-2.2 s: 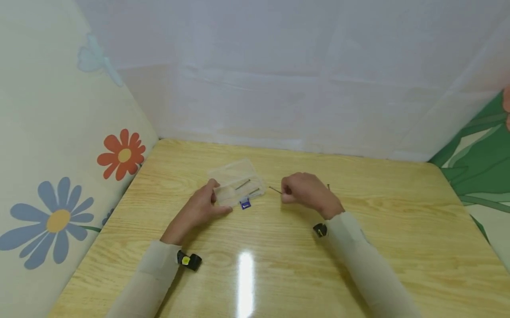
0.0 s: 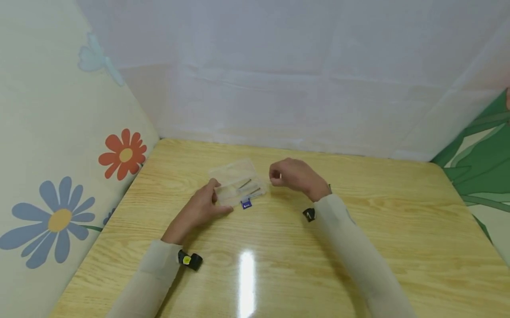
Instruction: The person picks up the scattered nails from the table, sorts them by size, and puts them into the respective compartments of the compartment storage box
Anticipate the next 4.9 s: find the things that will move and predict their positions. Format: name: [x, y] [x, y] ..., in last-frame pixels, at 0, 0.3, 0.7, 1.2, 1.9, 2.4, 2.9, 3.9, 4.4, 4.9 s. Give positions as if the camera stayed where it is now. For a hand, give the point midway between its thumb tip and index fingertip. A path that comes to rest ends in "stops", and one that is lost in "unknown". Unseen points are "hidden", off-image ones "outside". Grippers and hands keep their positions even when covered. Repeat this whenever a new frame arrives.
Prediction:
right hand: [264, 181] [269, 185] [283, 189] [300, 192] [326, 195] [325, 198] stops

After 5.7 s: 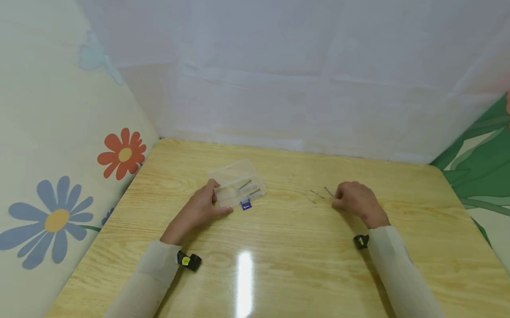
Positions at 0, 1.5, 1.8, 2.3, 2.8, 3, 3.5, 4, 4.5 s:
long dark nail: [330, 193] [288, 190] [281, 187] [266, 182] [253, 179] [248, 179] [242, 188] stops
right hand: [329, 204] [290, 197] [281, 193] [267, 187] [255, 185] [249, 184] [244, 182] [255, 181] [268, 182]

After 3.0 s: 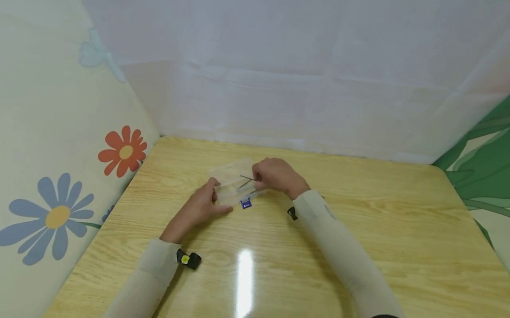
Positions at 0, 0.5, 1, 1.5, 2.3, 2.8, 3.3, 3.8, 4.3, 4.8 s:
long dark nail: [248, 178] [242, 187] stops
right hand: [250, 183] [244, 181] [255, 180] [269, 181] [302, 192] [313, 194] [317, 198] stops

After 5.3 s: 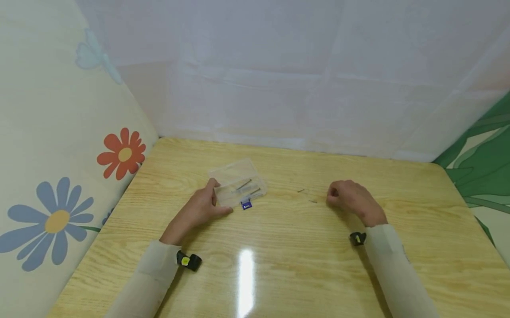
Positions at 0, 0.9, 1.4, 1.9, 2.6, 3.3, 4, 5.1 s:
short silver nail: hidden hidden hidden hidden hidden [309, 205] [270, 201] hidden
right hand: [322, 199] [335, 211] [340, 213] [338, 216] [335, 215] [307, 210] [269, 205] [232, 195]

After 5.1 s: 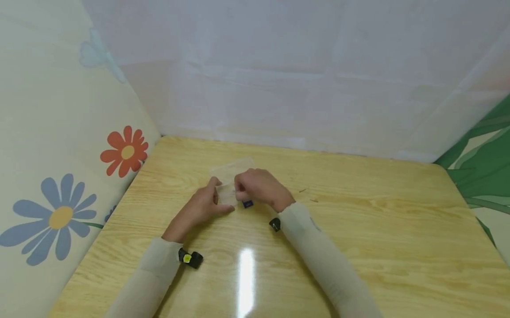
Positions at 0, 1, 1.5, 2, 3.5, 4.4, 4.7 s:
right hand: [233, 193] [270, 192] [303, 196] [311, 202] stops

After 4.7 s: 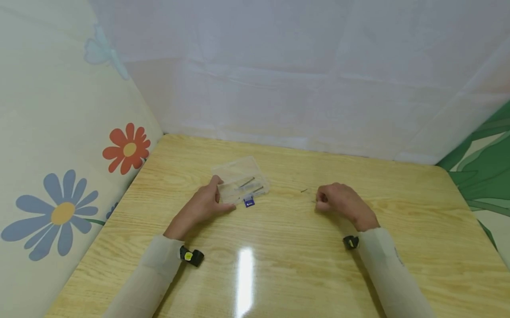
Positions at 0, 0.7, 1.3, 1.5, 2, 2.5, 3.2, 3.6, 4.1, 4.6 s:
short silver nail: [315, 201] hidden hidden hidden hidden hidden [234, 201] stops
right hand: [312, 204] [290, 203] [261, 196] [252, 195] [243, 194] [228, 191] [242, 194] [255, 192] [271, 191] [286, 189]

